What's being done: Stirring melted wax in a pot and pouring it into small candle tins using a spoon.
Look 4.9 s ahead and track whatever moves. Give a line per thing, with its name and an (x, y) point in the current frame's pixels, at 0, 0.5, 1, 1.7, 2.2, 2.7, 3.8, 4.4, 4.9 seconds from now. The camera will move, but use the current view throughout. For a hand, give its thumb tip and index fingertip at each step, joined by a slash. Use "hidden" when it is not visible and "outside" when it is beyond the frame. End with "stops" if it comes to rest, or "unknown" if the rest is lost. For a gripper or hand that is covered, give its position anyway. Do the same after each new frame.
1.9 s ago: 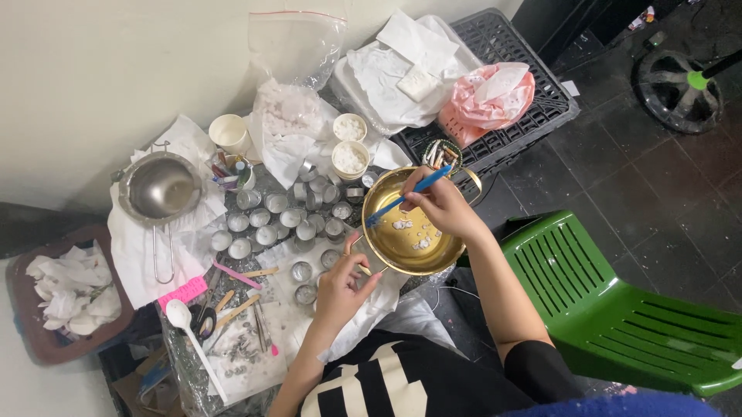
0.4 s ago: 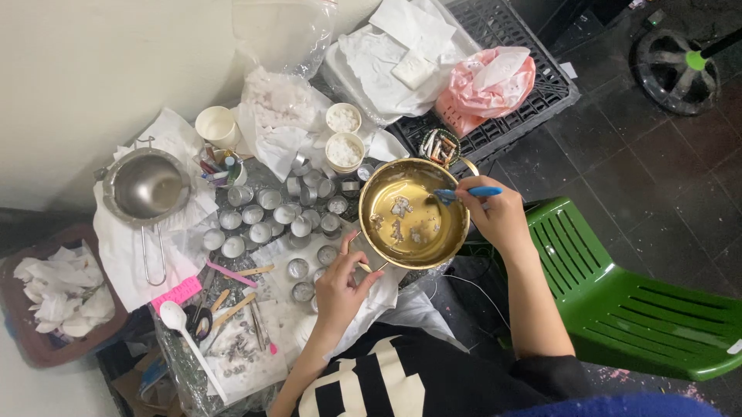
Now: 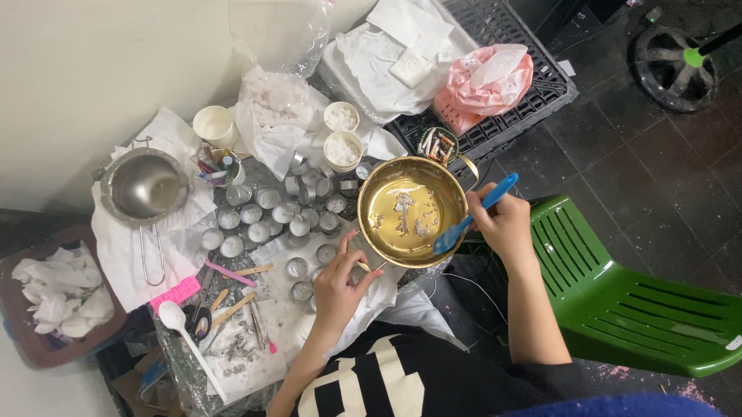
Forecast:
blue silicone spatula: (475, 213) (448, 220) (464, 227) (453, 223) (455, 231) (435, 228) (473, 209) (456, 218) (460, 216)
right hand: (472, 192)/(475, 205) (433, 218)/(438, 216) (450, 206)/(454, 217) (433, 213)/(443, 219) (447, 207)/(451, 223) (422, 212)/(428, 227) (463, 193)/(461, 205) (441, 202)/(454, 212) (443, 200)/(461, 208)

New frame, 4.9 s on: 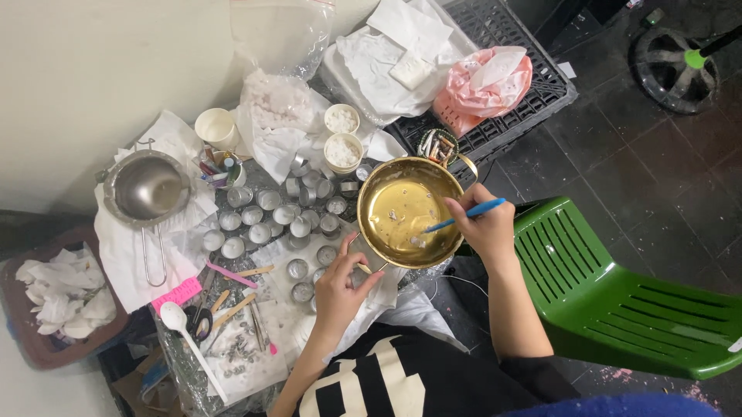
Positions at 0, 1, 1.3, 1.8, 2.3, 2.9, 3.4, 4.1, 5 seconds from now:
blue silicone spatula: (463, 217) (456, 203) (441, 188) (423, 191) (434, 196) (454, 208) (445, 210) (470, 216) (459, 206)
right hand: (445, 200)/(464, 208) (436, 189)/(450, 197) (429, 189)/(439, 182) (411, 196)/(416, 190) (422, 200)/(428, 195) (449, 195)/(450, 206) (442, 203)/(443, 202) (462, 199)/(459, 216) (457, 190)/(453, 202)

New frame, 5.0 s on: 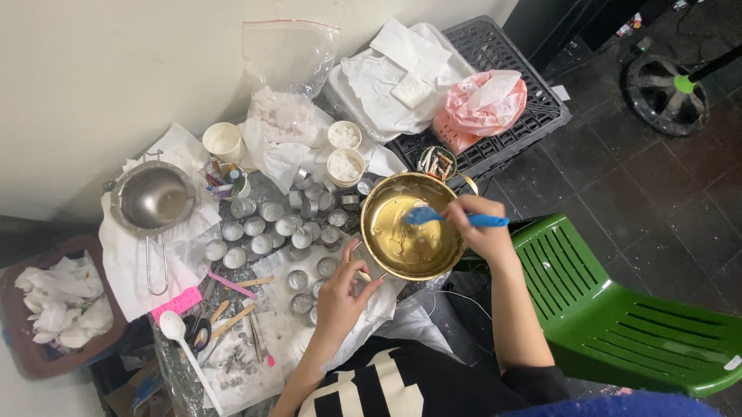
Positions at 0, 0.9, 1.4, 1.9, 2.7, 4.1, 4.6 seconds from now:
blue silicone spatula: (456, 218) (447, 222) (459, 230) (466, 220) (470, 220) (456, 235) (467, 221)
right hand: (454, 202)/(450, 214) (446, 208)/(444, 215) (450, 214)/(446, 227) (464, 200)/(459, 219) (469, 203)/(463, 218) (448, 221)/(448, 230) (462, 203)/(457, 217)

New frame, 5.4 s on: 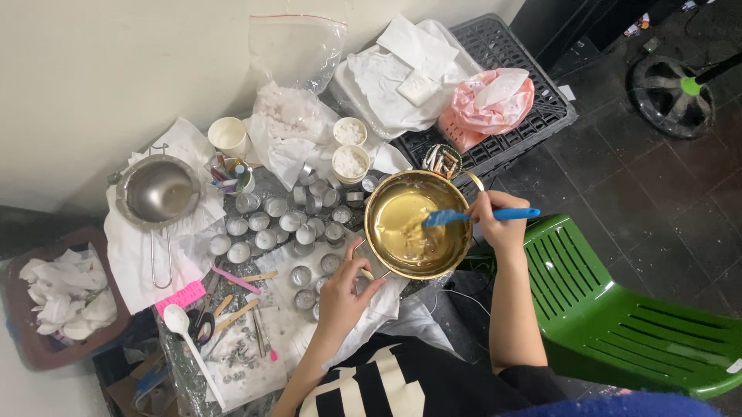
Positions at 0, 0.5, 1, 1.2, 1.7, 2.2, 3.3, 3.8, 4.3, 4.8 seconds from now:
blue silicone spatula: (479, 215) (441, 227) (439, 218) (468, 226) (491, 233) (507, 254) (482, 247) (470, 261) (303, 314) (219, 334)
left hand: (383, 279)/(364, 269) (381, 280)/(364, 268) (383, 280)/(364, 271) (382, 278)/(365, 267) (382, 278)/(366, 264) (384, 298)/(368, 268) (365, 344)/(346, 325) (361, 344)/(345, 326) (304, 364)/(302, 360) (249, 364)/(236, 358)
right hand: (477, 194)/(472, 213) (430, 205)/(434, 227) (435, 203)/(436, 208) (456, 204)/(456, 224) (503, 220)/(496, 229) (518, 247)/(514, 247) (511, 245)/(499, 247) (508, 268)/(488, 266) (311, 342)/(302, 325) (257, 352)/(215, 340)

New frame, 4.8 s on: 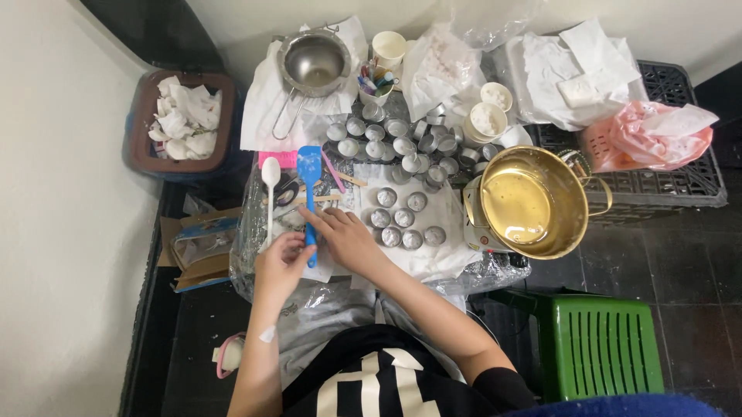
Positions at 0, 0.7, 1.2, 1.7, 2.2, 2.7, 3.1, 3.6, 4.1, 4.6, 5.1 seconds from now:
white plastic spoon: (270, 206) (270, 206) (270, 206) (270, 206) (270, 206) (281, 212) (349, 191) (540, 272) (543, 253) (587, 275) (615, 277)
left hand: (314, 248)/(304, 238) (297, 232)/(283, 226) (412, 225)/(405, 209) (449, 233)/(443, 217) (291, 203)/(276, 196) (284, 219)/(273, 219) (352, 210)/(342, 199) (529, 283)/(528, 267) (531, 256)/(530, 258) (493, 218)/(471, 210) (487, 214)/(474, 203)
right hand: (327, 240)/(306, 205) (460, 278)/(464, 259) (537, 274)/(541, 276) (521, 266)/(551, 270) (519, 266)/(554, 269) (589, 286)/(603, 286) (585, 289)/(599, 295) (514, 288)/(516, 284) (522, 280)/(536, 275) (612, 288)/(621, 290) (632, 298)/(636, 299)

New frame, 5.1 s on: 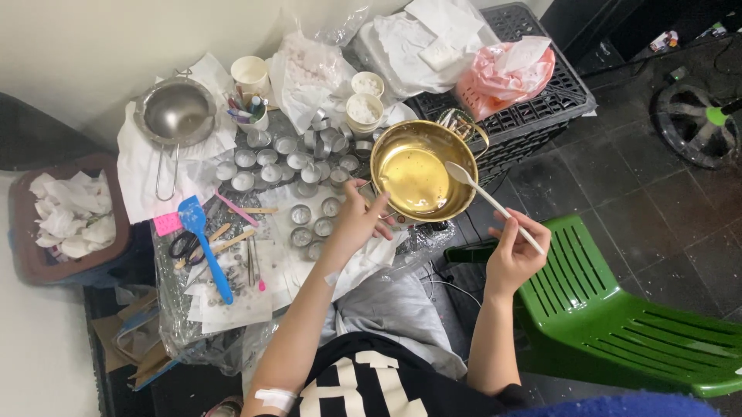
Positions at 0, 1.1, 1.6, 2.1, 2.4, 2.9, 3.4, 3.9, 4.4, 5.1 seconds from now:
gold metal pot: (423, 170) (312, 206) (276, 220) (272, 224) (258, 226) (237, 228) (214, 228) (213, 229) stops
white plastic spoon: (495, 205) (394, 215) (359, 224) (354, 231) (351, 231) (357, 228) (363, 231) (363, 230) (358, 223) (335, 226)
left hand: (379, 192)/(367, 186) (252, 252)/(253, 239) (228, 275)/(225, 260) (225, 279)/(223, 264) (213, 285)/(209, 270) (196, 291)/(192, 277) (179, 297)/(171, 283) (176, 300)/(170, 285) (175, 303)/(169, 287) (171, 303)/(165, 289)
right hand: (513, 217)/(518, 217) (421, 220)/(420, 215) (384, 213)/(382, 215) (386, 219)/(382, 219) (381, 224)/(379, 223) (387, 220)/(384, 222) (390, 226)/(387, 227) (389, 224)/(388, 225) (386, 217)/(384, 218) (355, 228)/(355, 222)

